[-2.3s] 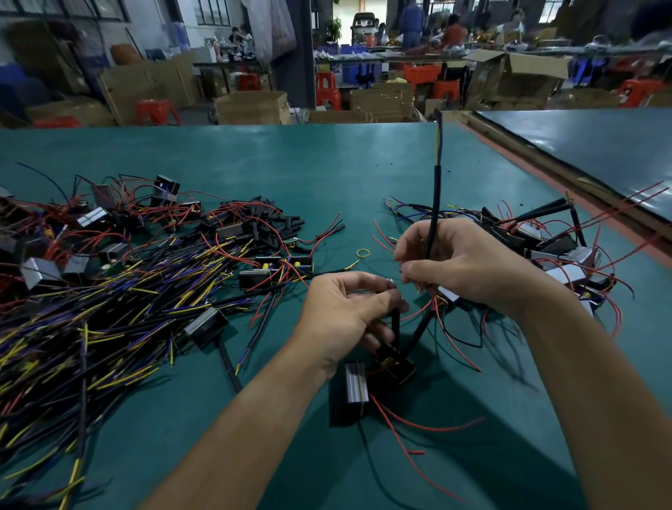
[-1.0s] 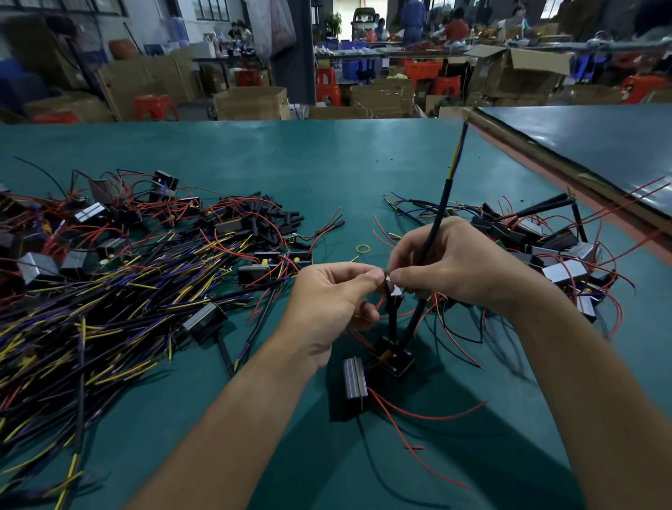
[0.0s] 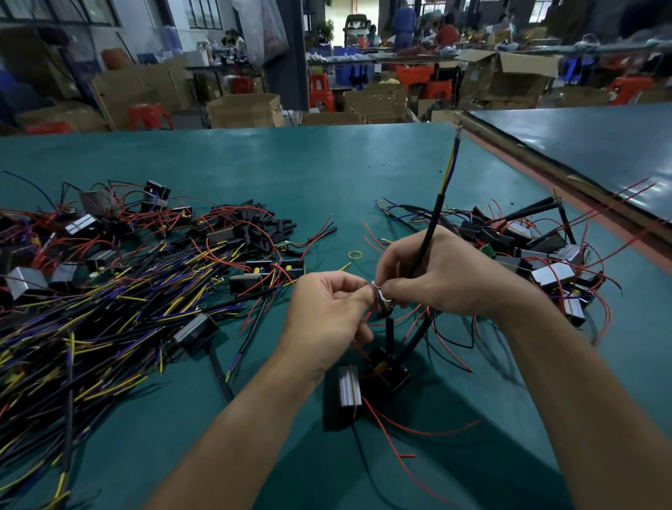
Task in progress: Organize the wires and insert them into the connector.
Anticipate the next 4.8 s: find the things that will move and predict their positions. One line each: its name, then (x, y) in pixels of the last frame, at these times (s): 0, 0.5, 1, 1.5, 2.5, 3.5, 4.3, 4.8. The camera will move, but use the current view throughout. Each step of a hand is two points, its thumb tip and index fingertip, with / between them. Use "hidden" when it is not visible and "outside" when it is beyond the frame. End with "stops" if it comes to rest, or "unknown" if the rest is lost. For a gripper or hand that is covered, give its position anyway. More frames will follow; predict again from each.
wire harness with long black sleeved cable and two modules: (394, 339) (387, 340) (383, 335) (386, 339) (380, 336) stops
left hand: (372, 287)/(377, 297) (384, 295)/(385, 297) (380, 291)/(388, 297) (388, 293)/(386, 312) (384, 291)/(373, 292) (369, 287)/(372, 303) (372, 289)/(376, 293) (367, 288)/(373, 296)

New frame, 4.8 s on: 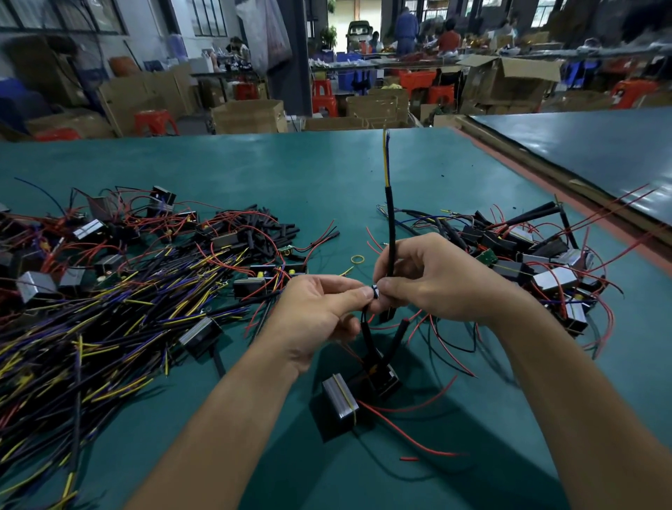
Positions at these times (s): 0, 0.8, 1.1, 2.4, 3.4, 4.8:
left hand: (370, 292)/(375, 301) (368, 294)/(366, 291) (382, 295)/(385, 301) (376, 288)/(373, 287) (370, 288)/(363, 288) (371, 300)/(374, 300)
right hand: (379, 283)/(379, 287) (374, 280)/(368, 282) (374, 275)/(365, 275) (377, 302)/(383, 293) (374, 298)/(380, 308) (372, 304)/(374, 310)

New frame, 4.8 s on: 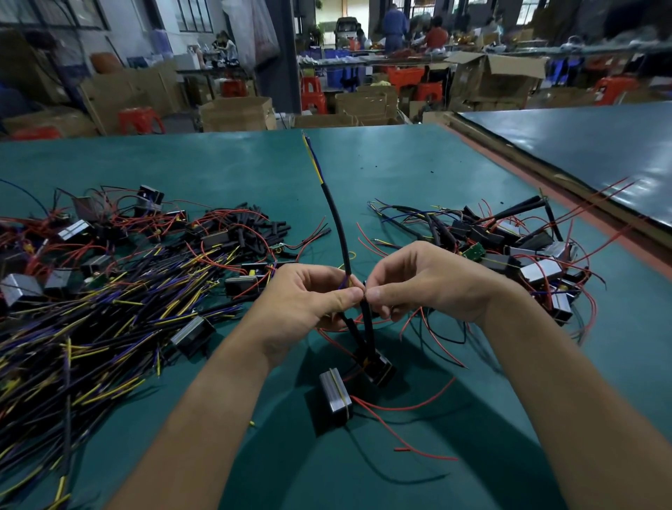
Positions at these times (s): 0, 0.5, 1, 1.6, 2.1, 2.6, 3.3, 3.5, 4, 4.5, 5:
wire harness with long black sleeved cable and two modules: (364, 330) (363, 329) (364, 328) (360, 328) (360, 326) (357, 321) (354, 317) (353, 316) (362, 316) stops
left hand: (363, 294)/(367, 294) (365, 296)/(370, 295) (364, 293)/(371, 295) (352, 282)/(361, 286) (356, 280)/(363, 281) (350, 274)/(349, 279) (340, 270)/(339, 274) (345, 271)/(342, 269) (351, 273)/(361, 270) (348, 272)/(349, 270) (345, 270)/(340, 272)
right hand: (365, 298)/(367, 304) (362, 299)/(364, 303) (355, 306)/(370, 309) (354, 297)/(355, 308) (357, 287)/(351, 301) (348, 285)/(356, 291) (343, 278)/(347, 293) (348, 282)/(351, 286) (356, 278)/(351, 282) (355, 278)/(349, 286) (349, 280)/(349, 295)

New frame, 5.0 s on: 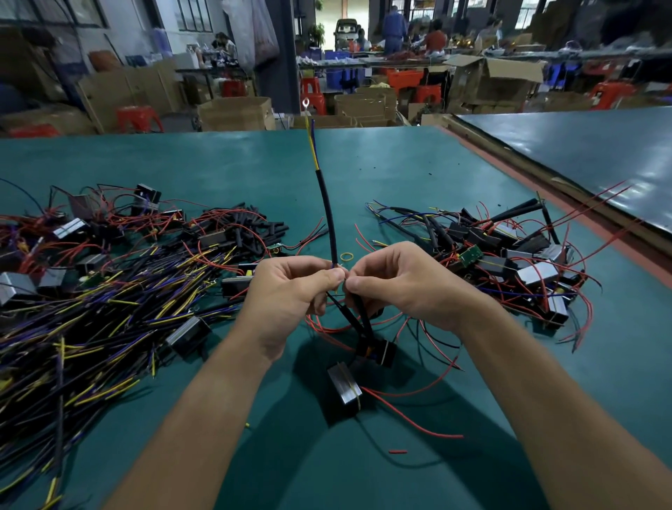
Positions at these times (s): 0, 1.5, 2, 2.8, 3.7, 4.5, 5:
wire harness with long black sleeved cable and two modules: (357, 318) (354, 315) (357, 319) (363, 316) (377, 316) stops
left hand: (341, 272)/(337, 275) (337, 269)/(335, 271) (338, 271)/(338, 272) (336, 262)/(347, 266) (356, 299)/(362, 294) (363, 287)/(369, 271) (359, 288)/(362, 278)
right hand: (346, 282)/(345, 297) (348, 298)/(355, 308) (346, 292)/(353, 302) (346, 280)/(353, 290) (366, 254)/(381, 270) (379, 259)/(397, 273) (366, 254)/(368, 266)

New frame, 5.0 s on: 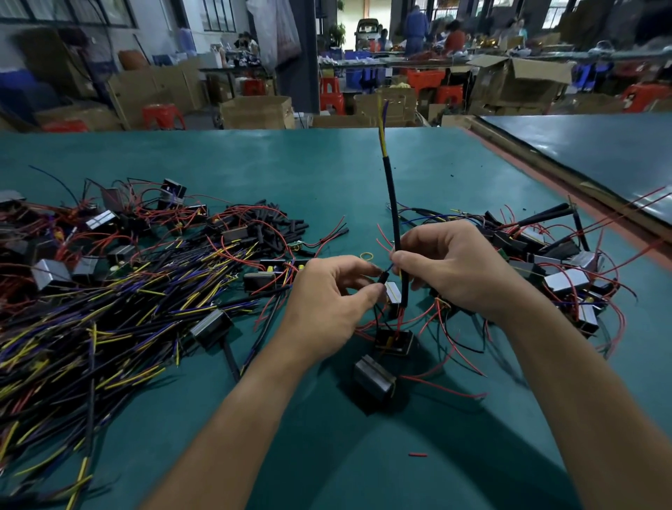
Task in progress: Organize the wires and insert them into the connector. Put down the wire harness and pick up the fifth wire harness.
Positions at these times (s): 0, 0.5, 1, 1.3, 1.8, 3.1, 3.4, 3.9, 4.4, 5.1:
wire harness with long black sleeved cable and two modules: (395, 313) (394, 311) (393, 313) (395, 313) (393, 316) (549, 166) (482, 265) (469, 266) hidden hidden
pair of small black and silver modules with red and black wires: (392, 298) (392, 298) (392, 298) (392, 298) (392, 298) (392, 298) (392, 298) (392, 298) (382, 292) (357, 305)
left hand: (381, 287)/(384, 278) (381, 286)/(390, 274) (377, 293)/(383, 282) (381, 290)/(388, 271) (385, 279)/(384, 269) (353, 253)/(340, 265) (364, 266)/(352, 271) (348, 292)/(351, 275) (331, 281)/(319, 273) (307, 260)/(320, 256)
right hand: (389, 254)/(392, 265) (390, 251)/(399, 271) (389, 251)/(391, 268) (387, 255)/(395, 275) (384, 253)/(383, 255) (539, 67)/(534, 77) (448, 211)/(446, 214) (415, 264)/(417, 281) (393, 294)/(378, 270) (364, 307)/(360, 305)

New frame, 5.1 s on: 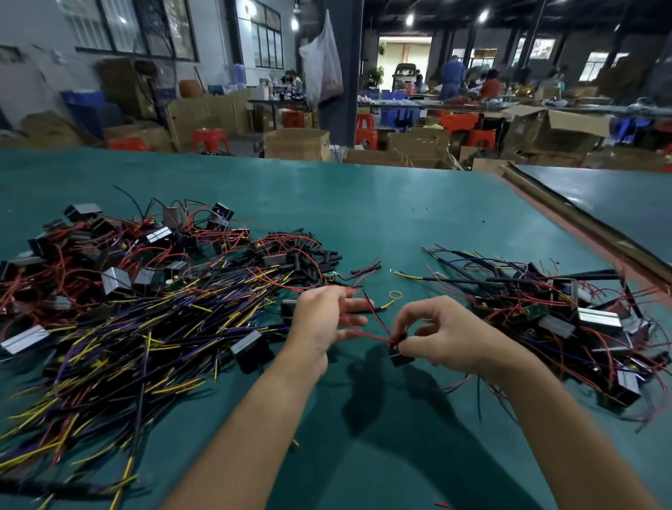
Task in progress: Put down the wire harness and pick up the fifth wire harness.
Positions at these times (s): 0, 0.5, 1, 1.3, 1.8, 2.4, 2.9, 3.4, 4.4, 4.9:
pair of small black and silver modules with red and black wires: (393, 345) (385, 364) (395, 316) (420, 305) (403, 360) (428, 377) (409, 381) (381, 391) (388, 386) (399, 372)
left hand: (345, 294)/(357, 292) (371, 311)/(384, 309) (365, 285)/(367, 304) (339, 301)/(333, 286) (351, 294)/(360, 282) (388, 325)/(403, 318) (405, 347)/(410, 332) (403, 336)/(407, 336) (409, 311)/(403, 313) (332, 259)/(330, 257)
right hand: (397, 347)/(394, 345) (372, 312)/(375, 309) (411, 284)/(408, 289) (450, 261)/(452, 263) (397, 328)/(405, 328) (408, 324)/(406, 315) (407, 321)/(404, 326) (406, 348)/(416, 349) (409, 340)/(416, 352) (388, 326)/(405, 345)

